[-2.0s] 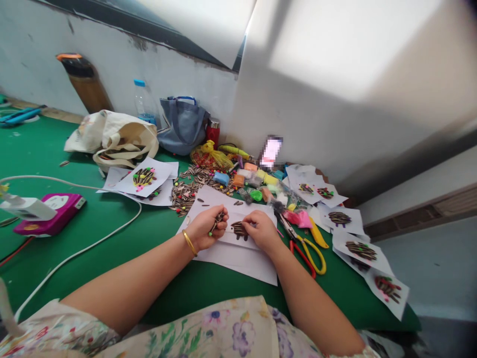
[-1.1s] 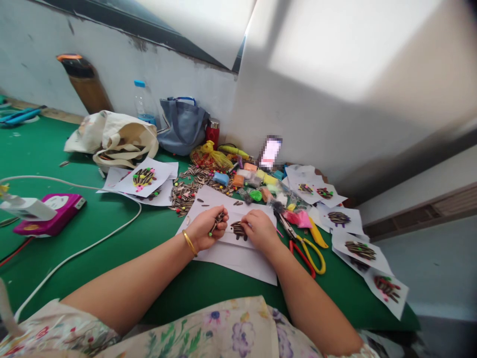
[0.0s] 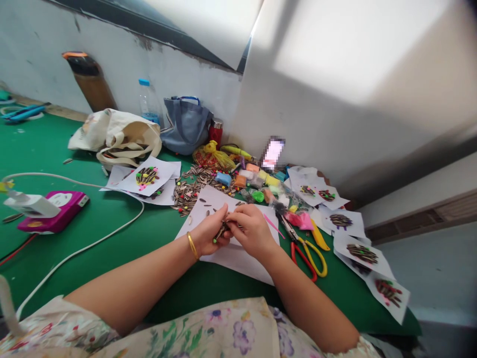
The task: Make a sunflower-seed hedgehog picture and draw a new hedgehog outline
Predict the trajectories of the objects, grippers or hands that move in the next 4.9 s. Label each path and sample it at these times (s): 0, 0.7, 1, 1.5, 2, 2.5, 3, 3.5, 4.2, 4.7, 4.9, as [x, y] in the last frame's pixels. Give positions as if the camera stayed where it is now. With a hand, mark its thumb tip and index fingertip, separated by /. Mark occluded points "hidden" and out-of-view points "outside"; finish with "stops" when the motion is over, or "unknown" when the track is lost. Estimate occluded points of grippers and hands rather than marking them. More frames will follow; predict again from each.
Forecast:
striped sunflower seed: hidden [239, 218] [240, 218] [249, 226] [245, 227] [244, 227] [244, 227] hidden hidden hidden hidden
sunflower seed with green clay tip: [215, 240] [215, 243] [215, 243] [213, 235] [214, 235] [214, 235] [214, 235] [219, 229] [226, 219] [238, 213] [241, 208]
left hand: [229, 204]/[231, 219] [240, 215]/[237, 226] [239, 218]/[236, 228] [231, 208]/[229, 216] [231, 209]/[229, 216] [231, 208]/[229, 216] [229, 207]/[228, 215] [227, 207]/[228, 214] [230, 209]/[229, 217] [238, 211]/[235, 221] [237, 212]/[234, 220]
right hand: [231, 222]/[225, 221] [243, 222]/[237, 222] [245, 221]/[241, 221] [253, 227]/[249, 227] [248, 228]/[244, 229] [246, 227]/[244, 230] [246, 227]/[243, 229] [235, 232]/[228, 228] [229, 222]/[226, 224] [238, 218]/[236, 212] [239, 215]/[239, 216]

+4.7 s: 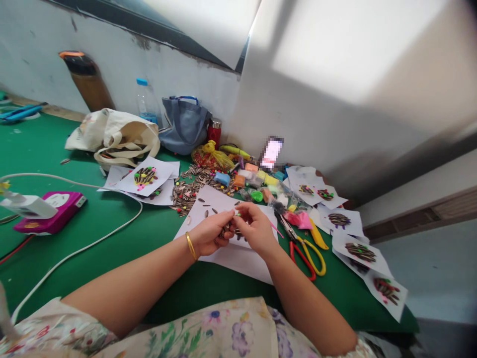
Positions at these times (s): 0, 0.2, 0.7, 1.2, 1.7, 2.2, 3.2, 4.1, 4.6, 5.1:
handful of sunflower seeds: [224, 230] [224, 230] [222, 225] [224, 228] [221, 223] stops
sunflower seed with green clay tip: [237, 213] [239, 207] [244, 195] hidden hidden hidden hidden hidden hidden hidden
striped sunflower seed: hidden hidden [230, 212] [235, 220] [251, 229] [247, 229] [247, 227] hidden hidden hidden
left hand: [237, 211]/[234, 221] [236, 212]/[233, 220] [229, 207]/[229, 218] [234, 209]/[232, 225] [228, 206]/[228, 216] stops
right hand: [236, 217]/[235, 212] [238, 215]/[237, 216] [245, 199]/[239, 191] [241, 219]/[239, 222] [253, 230]/[252, 234] [249, 228]/[247, 232] [248, 229]/[246, 230] [256, 220]/[254, 224] stops

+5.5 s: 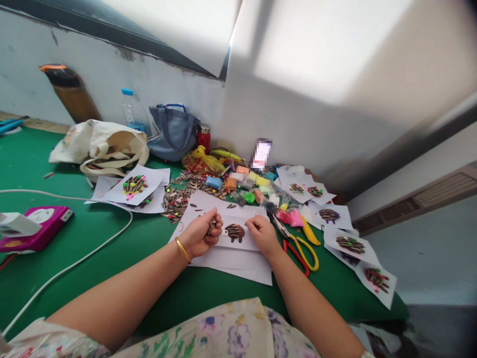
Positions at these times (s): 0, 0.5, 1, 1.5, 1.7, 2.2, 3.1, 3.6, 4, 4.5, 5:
right hand: [248, 222]/[246, 228] [248, 222]/[246, 228] [248, 221]/[246, 227] [249, 221]/[247, 227] [249, 221]/[246, 227] [249, 221]/[247, 227] [248, 223]/[246, 229] [247, 223]/[246, 229] [246, 224]/[245, 230] [246, 223]/[245, 230] [253, 228]/[243, 216]

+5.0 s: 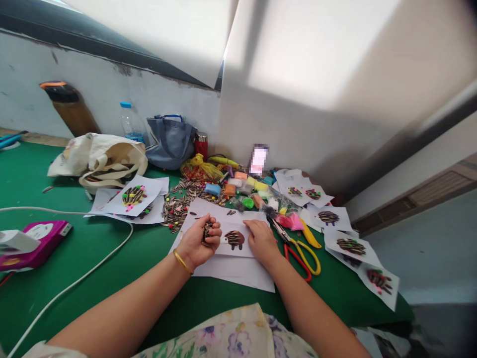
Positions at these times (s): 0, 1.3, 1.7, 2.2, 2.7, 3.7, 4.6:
handful of sunflower seeds: [206, 231] [212, 236] [214, 237] [215, 238] [222, 245] [207, 230] hidden
striped sunflower seed: hidden hidden [228, 227] [238, 226] [233, 233] stops
left hand: [213, 216]/[211, 221] [215, 219]/[221, 216] [217, 220]/[222, 218] [219, 221]/[223, 223] [232, 228]/[230, 240] [212, 215]/[212, 223] unknown
right hand: [254, 234]/[243, 222] [239, 232]/[230, 225] [235, 229]/[230, 227] [245, 226]/[243, 230] [237, 232]/[237, 237] stops

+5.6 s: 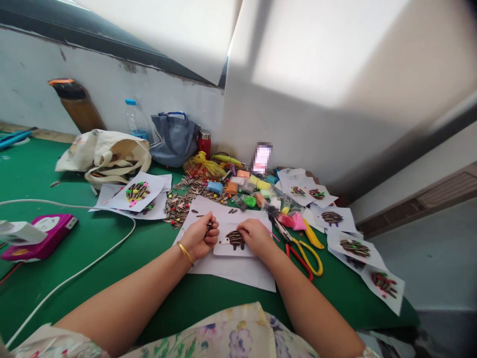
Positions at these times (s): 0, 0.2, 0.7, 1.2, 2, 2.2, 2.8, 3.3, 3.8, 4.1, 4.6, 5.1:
handful of sunflower seeds: hidden [209, 228] [208, 227] [210, 229] [216, 232] [216, 232] [220, 235] [218, 235] [216, 236] [215, 237] [220, 237] [220, 239]
right hand: [241, 230]/[237, 233] [241, 230]/[236, 232] [242, 228]/[236, 228] [245, 225]/[238, 222] [222, 243]/[224, 238] [221, 244]/[224, 237] [238, 226]/[235, 229] [229, 236]/[224, 231] [222, 240]/[224, 241] [222, 237]/[224, 240] [236, 221]/[234, 222] [241, 226]/[236, 226]

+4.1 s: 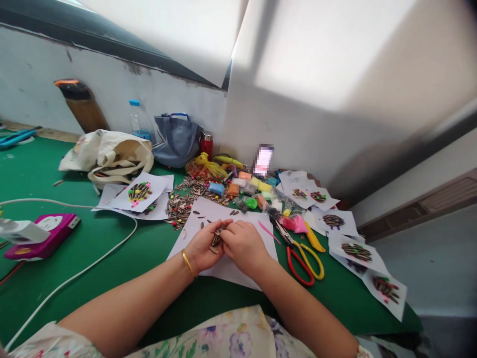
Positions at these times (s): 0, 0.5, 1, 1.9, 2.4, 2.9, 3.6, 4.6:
handful of sunflower seeds: [217, 239] [221, 238] [222, 240] [213, 229] [212, 229] [212, 229] [213, 228] [213, 236]
striped sunflower seed: hidden [232, 222] [237, 227] [243, 235] [242, 235] [243, 234] [242, 234] hidden
left hand: [225, 221]/[232, 220] [229, 222]/[230, 229] [233, 228]/[229, 235] [220, 216]/[218, 222] [220, 216]/[218, 222] [219, 216]/[217, 222] [218, 215]/[217, 221] [219, 215]/[220, 219]
right hand: [223, 238]/[226, 242] [238, 223]/[236, 224] [243, 228]/[238, 228] [246, 235]/[242, 237] [244, 234]/[240, 236] [245, 235]/[242, 236] [245, 234]/[240, 236] [217, 227]/[214, 226]

